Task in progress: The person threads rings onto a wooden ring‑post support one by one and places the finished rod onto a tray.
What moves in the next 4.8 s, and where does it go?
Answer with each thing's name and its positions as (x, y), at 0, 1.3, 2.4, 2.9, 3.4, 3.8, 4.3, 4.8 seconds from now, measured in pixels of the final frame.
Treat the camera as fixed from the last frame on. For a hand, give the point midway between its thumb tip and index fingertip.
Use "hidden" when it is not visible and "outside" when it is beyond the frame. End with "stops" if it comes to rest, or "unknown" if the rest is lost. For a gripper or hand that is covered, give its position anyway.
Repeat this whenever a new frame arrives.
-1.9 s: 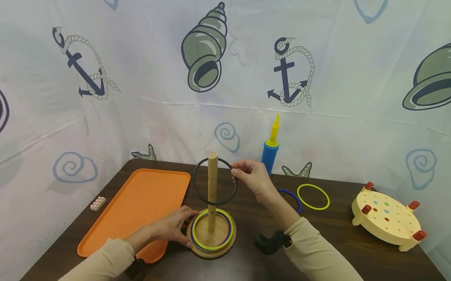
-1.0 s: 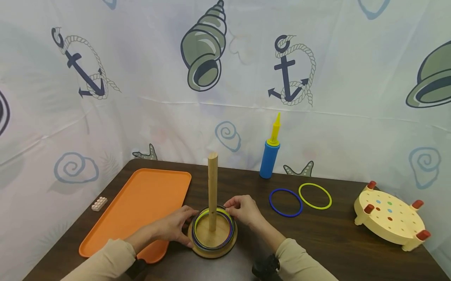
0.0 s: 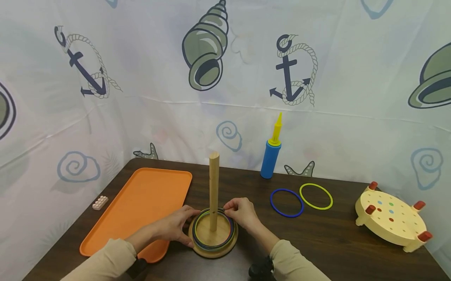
blue plastic ring: (287, 202) (287, 202) (285, 203) (282, 207) (280, 213) (278, 212) (277, 214) (275, 210)
right hand: (220, 211) (262, 199) (293, 204) (291, 205) (290, 208) (287, 208) (286, 209) (284, 204)

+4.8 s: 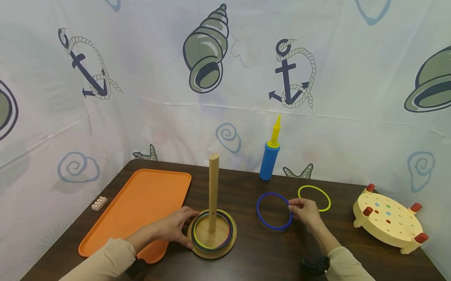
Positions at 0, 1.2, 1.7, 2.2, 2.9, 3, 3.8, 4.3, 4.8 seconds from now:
blue plastic ring: (274, 211) (259, 192) (249, 182) (238, 177) (221, 175) (221, 176) (217, 198) (216, 214) (214, 225)
right hand: (283, 206) (268, 184) (258, 173) (247, 167) (232, 164) (231, 165) (227, 187) (224, 200) (222, 208)

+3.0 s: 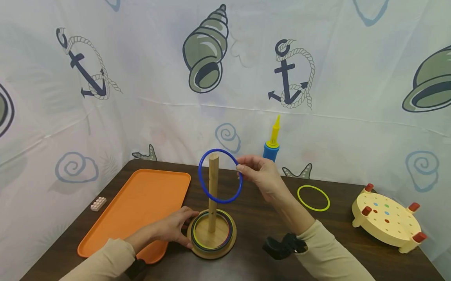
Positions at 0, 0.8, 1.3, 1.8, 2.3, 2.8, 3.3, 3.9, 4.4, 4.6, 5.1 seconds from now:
blue plastic ring: (221, 176) (217, 198) (216, 214) (214, 225) stops
right hand: (231, 165) (226, 187) (224, 200) (221, 208) (219, 210) (219, 210) (219, 210) (219, 209) (234, 203) (248, 199) (295, 192)

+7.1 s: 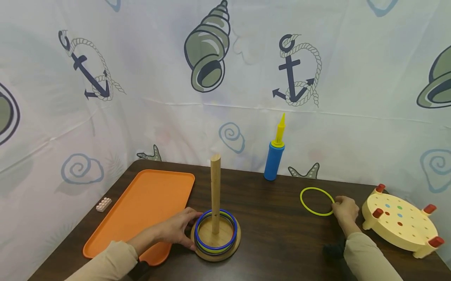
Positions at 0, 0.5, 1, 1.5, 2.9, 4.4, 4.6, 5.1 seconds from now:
yellow plastic ring: (318, 201) (314, 202) (306, 201) (294, 193) (255, 176) (220, 182) (219, 188) (217, 202)
right hand: (330, 201) (323, 203) (314, 200) (302, 190) (266, 166) (231, 171) (230, 176) (228, 189)

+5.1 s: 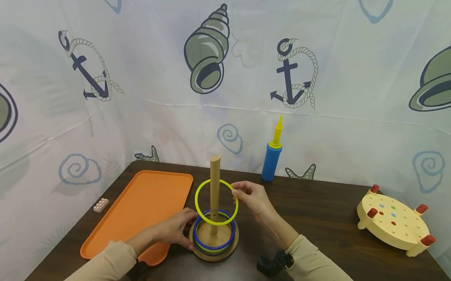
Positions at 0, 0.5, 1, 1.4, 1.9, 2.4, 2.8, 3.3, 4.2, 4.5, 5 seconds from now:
yellow plastic ring: (216, 202) (215, 218) (215, 225) (214, 226) stops
left hand: (194, 231) (194, 231) (194, 234) (194, 233) (194, 232) (195, 230) (194, 230) (194, 230) (184, 216) (166, 201) (125, 198)
right hand: (226, 189) (224, 202) (222, 206) (221, 208) (221, 209) (221, 209) (222, 210) (224, 209) (210, 204) stops

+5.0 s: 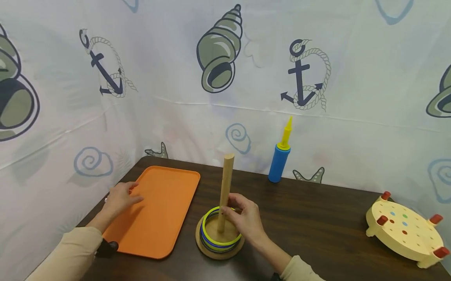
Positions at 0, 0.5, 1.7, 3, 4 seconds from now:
blue plastic ring: (221, 227) (225, 227) (234, 225) (251, 217) (270, 214)
yellow plastic ring: (223, 226) (226, 225) (235, 222) (253, 213) (272, 210)
wooden ring post with round base: (222, 218) (226, 217) (235, 214) (253, 206) (272, 203)
orange plastic tray: (153, 208) (152, 209) (154, 208) (222, 224) (268, 228)
left hand: (135, 191) (120, 199) (113, 205) (181, 222) (228, 224)
right hand: (216, 202) (220, 202) (231, 198) (251, 189) (269, 187)

